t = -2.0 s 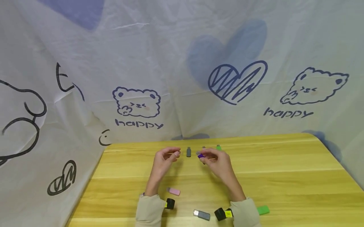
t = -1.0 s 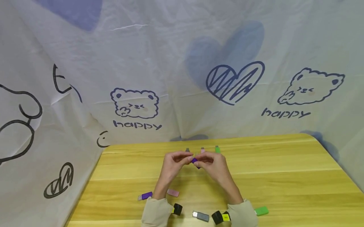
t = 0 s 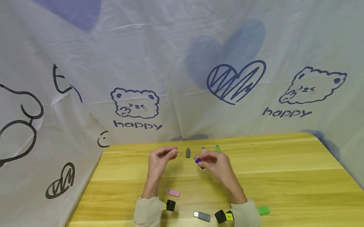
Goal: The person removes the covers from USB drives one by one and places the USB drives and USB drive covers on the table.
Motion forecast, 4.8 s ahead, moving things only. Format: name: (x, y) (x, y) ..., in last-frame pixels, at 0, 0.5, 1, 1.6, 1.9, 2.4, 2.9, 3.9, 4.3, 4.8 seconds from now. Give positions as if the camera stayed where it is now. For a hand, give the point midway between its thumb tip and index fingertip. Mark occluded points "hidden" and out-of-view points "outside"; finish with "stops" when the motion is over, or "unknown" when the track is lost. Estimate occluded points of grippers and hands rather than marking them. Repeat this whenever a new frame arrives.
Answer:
purple USB drive: (199, 163) (192, 159) (177, 150) (172, 152) stops
clear USB cap: (176, 150) (166, 151) (161, 151) (159, 151) (158, 151) (156, 153) (160, 152) (165, 154) stops
left hand: (176, 148) (164, 148) (160, 149) (158, 149) (157, 149) (156, 151) (160, 150) (166, 150) (165, 148) (169, 147)
right hand: (197, 159) (190, 155) (176, 146) (171, 147) (172, 148) (173, 146) (184, 152) (226, 158) (234, 155) (234, 157)

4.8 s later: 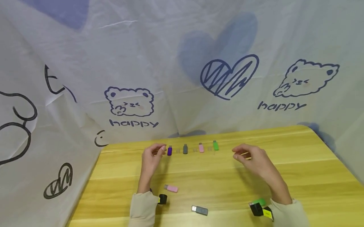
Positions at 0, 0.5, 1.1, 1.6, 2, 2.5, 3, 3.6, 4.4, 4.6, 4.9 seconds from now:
green USB drive: (259, 202) (259, 202) (257, 203) (257, 202) (250, 191) (225, 165) (201, 153) (193, 155) (192, 157) (191, 157) (198, 154)
clear USB cap: (251, 204) (251, 204) (251, 205) (251, 204) (243, 191) (219, 164) (196, 151) (188, 152) (186, 154) (186, 154) (176, 149)
left hand: (166, 145) (167, 147) (164, 147) (159, 146) (160, 146) (167, 146) (173, 148) (184, 150) (186, 151) (183, 150) (175, 148)
right hand: (229, 152) (238, 171) (248, 199) (248, 199) (241, 189) (218, 163) (197, 151) (192, 153) (189, 154) (190, 154) (196, 152)

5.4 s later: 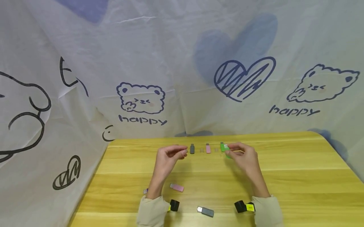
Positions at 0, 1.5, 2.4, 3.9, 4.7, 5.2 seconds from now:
green USB drive: (227, 149) (230, 164) stops
clear USB cap: (187, 149) (211, 158) (222, 163) hidden (220, 165) (220, 165)
left hand: (185, 148) (208, 156) (219, 160) (186, 150) (181, 148) (184, 148)
right hand: (223, 147) (229, 157) (239, 154) (213, 163) (200, 202) (202, 202)

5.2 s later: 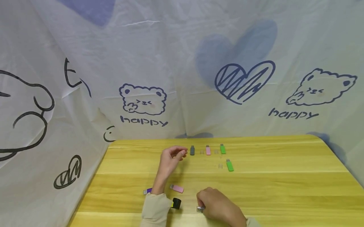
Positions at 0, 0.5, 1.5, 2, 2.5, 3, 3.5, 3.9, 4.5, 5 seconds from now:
gray USB drive: (202, 210) (208, 172) (204, 155) (204, 156) (203, 156) (211, 155) (212, 158) (210, 165) stops
clear USB cap: (198, 209) (204, 170) (201, 153) (201, 153) (200, 153) (189, 148) (190, 149) (192, 151) (192, 155) (200, 163)
left hand: (184, 149) (187, 147) (199, 150) (198, 150) (198, 150) (187, 146) (188, 148) (190, 150) (191, 153) (197, 160)
right hand: (202, 203) (203, 170) (201, 153) (201, 153) (201, 153) (208, 152) (209, 153) (207, 159) (207, 162) (214, 154)

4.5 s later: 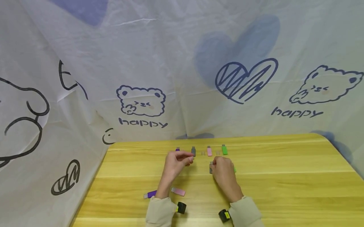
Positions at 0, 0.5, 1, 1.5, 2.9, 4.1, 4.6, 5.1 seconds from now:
clear USB cap: (193, 157) (202, 165) (206, 167) (206, 167) hidden (206, 167) stops
pink USB drive: (179, 192) (179, 192) (179, 192) (179, 192) (179, 192) (180, 190) (198, 167) (204, 159)
clear USB cap: (173, 190) (173, 190) (173, 190) (173, 190) (173, 190) (175, 189) (194, 165) (200, 157)
left hand: (191, 154) (198, 161) (204, 164) (204, 163) (168, 148) (160, 153) (174, 153) (189, 153)
right hand: (209, 163) (216, 155) (228, 151) (230, 152) (188, 165) (176, 186) (193, 164) (200, 156)

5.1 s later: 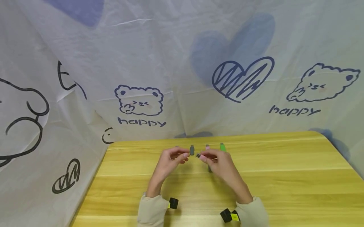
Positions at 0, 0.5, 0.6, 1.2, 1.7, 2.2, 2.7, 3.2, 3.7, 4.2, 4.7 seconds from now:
pink USB drive: (202, 158) (202, 156) (202, 156) (202, 158) (205, 156) (206, 155) (198, 164) (192, 167) stops
clear USB cap: (198, 155) (198, 153) (198, 153) (197, 154) (186, 150) (179, 150) (177, 152) (177, 154) (176, 155) (183, 161) (187, 168)
left hand: (187, 151) (195, 151) (195, 151) (195, 151) (185, 148) (178, 148) (175, 150) (175, 152) (175, 153) (181, 158) (186, 164)
right hand: (198, 154) (198, 153) (198, 153) (198, 154) (201, 154) (202, 153) (196, 159) (190, 162) (193, 164) (203, 155) (216, 153)

